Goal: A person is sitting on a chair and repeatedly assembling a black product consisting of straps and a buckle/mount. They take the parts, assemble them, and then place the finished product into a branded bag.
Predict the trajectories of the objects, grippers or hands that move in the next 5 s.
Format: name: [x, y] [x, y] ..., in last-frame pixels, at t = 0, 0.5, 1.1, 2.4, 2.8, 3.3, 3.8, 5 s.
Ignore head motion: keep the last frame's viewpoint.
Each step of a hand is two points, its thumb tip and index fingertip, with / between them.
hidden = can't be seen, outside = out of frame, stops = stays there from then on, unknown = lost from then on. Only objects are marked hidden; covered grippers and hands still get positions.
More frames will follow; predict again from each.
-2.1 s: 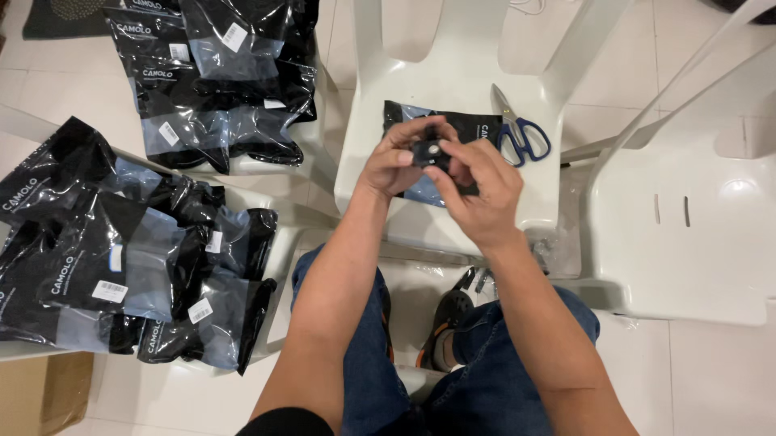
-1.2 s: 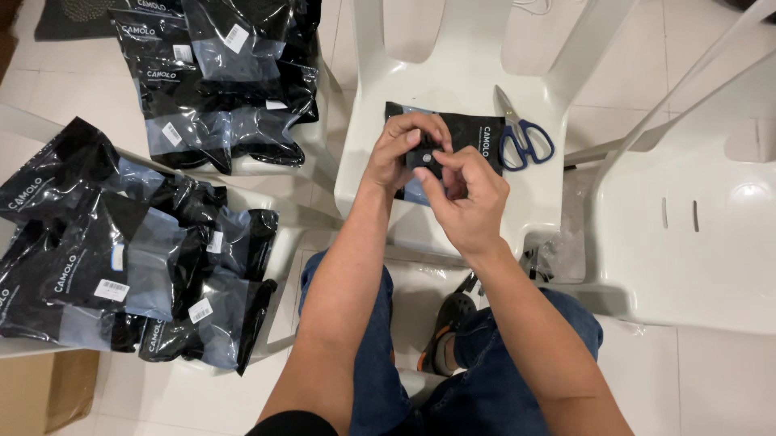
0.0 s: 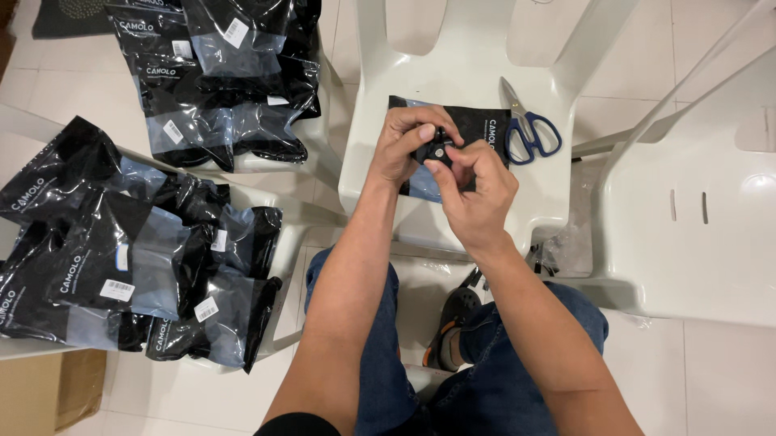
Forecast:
black plastic clamp mount: [436, 148] [449, 141] [447, 141] [472, 158] [496, 165] [502, 171] [512, 178] [497, 201]
left hand: [435, 136]/[454, 138] [443, 125]/[468, 129] [444, 116]/[462, 120] [471, 147]/[497, 152] [488, 161]/[512, 156] [495, 171]/[511, 164] [509, 179]/[527, 175] [507, 242]/[502, 215]
right hand: [434, 165]/[448, 160] [445, 157]/[456, 147] [455, 145]/[461, 128] [467, 178]/[477, 166] [498, 184]/[507, 173] [503, 191]/[517, 184] [500, 195]/[517, 200] [490, 217]/[495, 199]

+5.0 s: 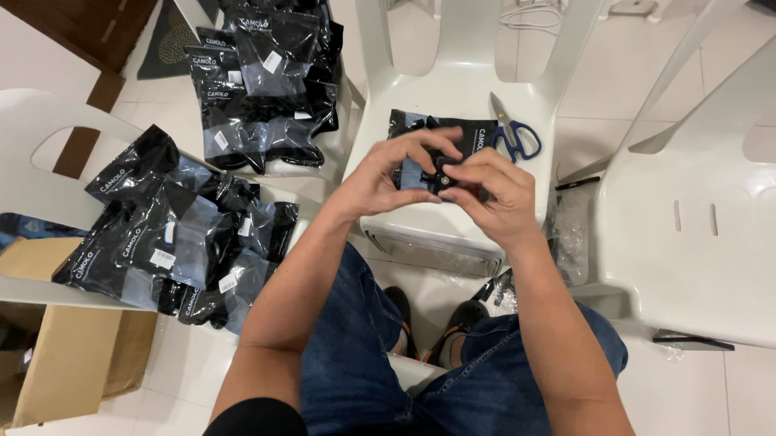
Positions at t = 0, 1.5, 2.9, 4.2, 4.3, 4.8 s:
black plastic clamp mount: [441, 176] [443, 170] [443, 151] [456, 171] stops
left hand: [449, 209]/[439, 183] [446, 203]/[440, 177] [466, 187]/[464, 127] [428, 175]/[429, 168] [417, 166]/[424, 159] [427, 184]/[426, 169]
right hand: [441, 192]/[444, 176] [444, 187]/[451, 174] [465, 156]/[470, 141] [483, 182]/[489, 172] stops

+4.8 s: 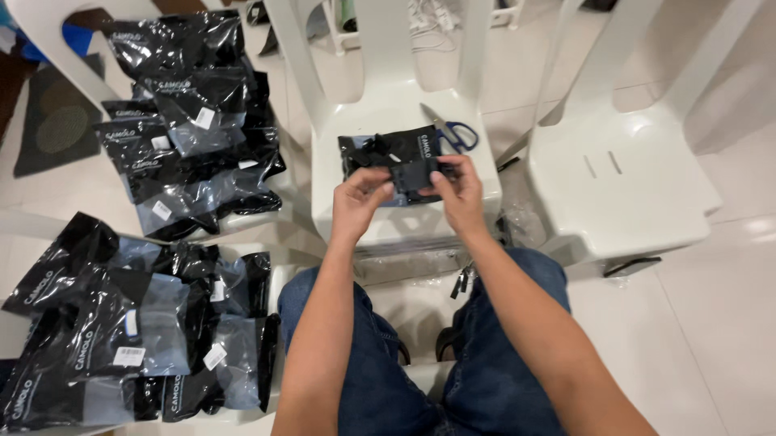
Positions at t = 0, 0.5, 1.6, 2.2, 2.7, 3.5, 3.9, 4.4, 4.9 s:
left hand: [395, 191]/[389, 178] [354, 168]/[377, 199] [391, 202]/[384, 175] [388, 185]/[392, 194] [384, 188]/[376, 171] [370, 175]/[388, 196] [392, 186]/[397, 192] [391, 186]/[391, 184] [415, 210]/[406, 172]
right hand: [437, 178]/[443, 164] [433, 182]/[439, 169] [436, 181]/[441, 171] [431, 184]/[436, 172] [436, 181]/[441, 170] [430, 183]/[435, 170] [430, 182]/[436, 170] [426, 185]/[432, 172] [416, 194]/[416, 179]

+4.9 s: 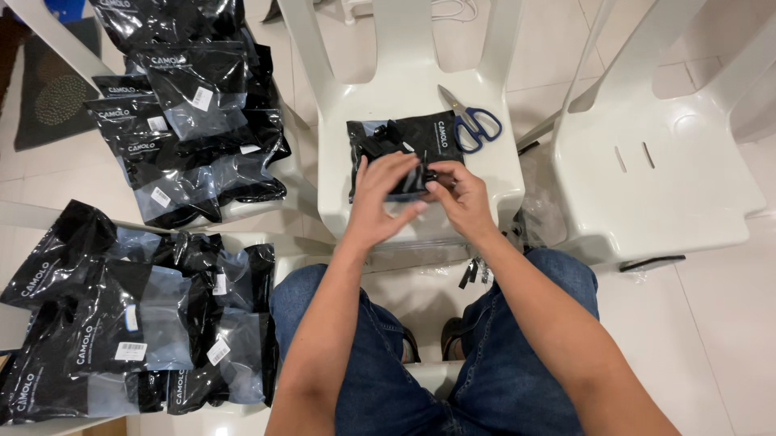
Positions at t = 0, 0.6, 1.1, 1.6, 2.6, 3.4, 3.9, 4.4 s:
black plastic clamp mount: [418, 179] [420, 187] [452, 170] [454, 169] hidden hidden [430, 174] [430, 174]
black strap harness with buckle: [383, 139] [383, 139] [383, 139] [391, 145] [417, 178] [413, 202] [405, 122] [386, 109]
left hand: [430, 210]/[421, 168] [425, 202]/[431, 174] [417, 189]/[405, 147] [396, 173]/[409, 158] [390, 168]/[384, 163] [385, 208]/[379, 181] [405, 142]/[402, 125] [348, 113]/[340, 97]
right hand: [431, 189]/[430, 172] [432, 190]/[436, 178] [445, 173]/[455, 154] [458, 184]/[458, 164] [425, 183]/[436, 169] [454, 215]/[454, 207] [404, 142]/[419, 121] [437, 112]/[449, 113]

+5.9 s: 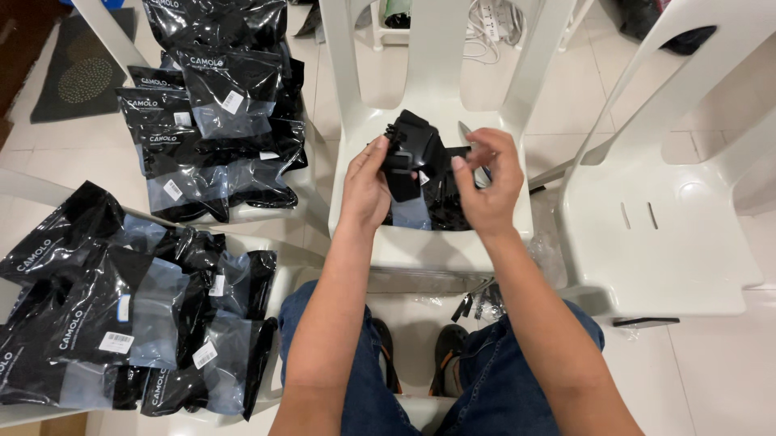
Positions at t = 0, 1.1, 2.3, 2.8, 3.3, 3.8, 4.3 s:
black strap harness with buckle: [415, 150] [435, 173] [406, 155] [428, 205] [445, 161] [457, 156] [424, 157]
left hand: [386, 149]/[401, 143] [393, 168]/[398, 171] [398, 151]/[401, 136] [419, 202]/[428, 143] [403, 160]/[410, 160] [413, 214]/[414, 146] [386, 181]/[378, 117]
right hand: [459, 162]/[477, 143] [518, 151]/[474, 142] [468, 176]/[447, 139] [430, 186]/[436, 167] [476, 159]/[483, 169] [503, 144]/[509, 152] [451, 191]/[466, 147]

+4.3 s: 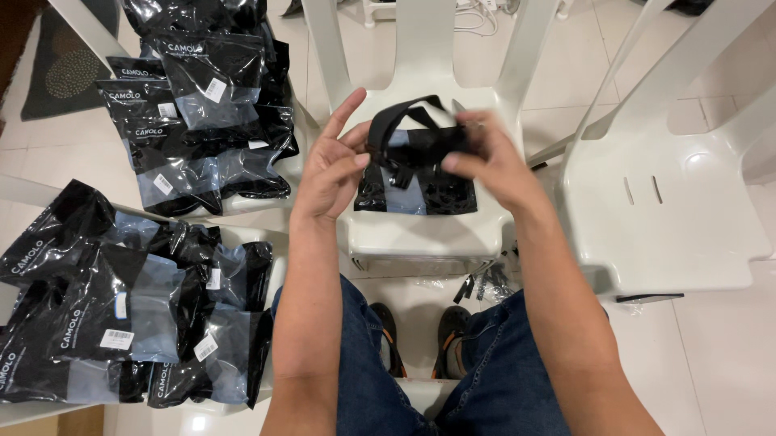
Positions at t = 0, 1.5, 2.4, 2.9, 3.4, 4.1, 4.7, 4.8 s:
black strap harness with buckle: [412, 139] [416, 202] [377, 160] [431, 180] [425, 185] [440, 155] [409, 155] [400, 172]
left hand: [373, 166]/[362, 100] [401, 184]/[403, 176] [354, 135]/[346, 123] [418, 204]/[438, 126] [405, 162]/[415, 165] [416, 162]/[409, 183] [376, 148]/[394, 147] [386, 148]/[397, 158]
right hand: [442, 174]/[457, 127] [417, 173]/[412, 159] [423, 164]/[427, 157] [434, 147]/[441, 135] [425, 161]/[424, 143] [475, 134]/[483, 115] [442, 163]/[453, 151] [428, 194]/[438, 134]

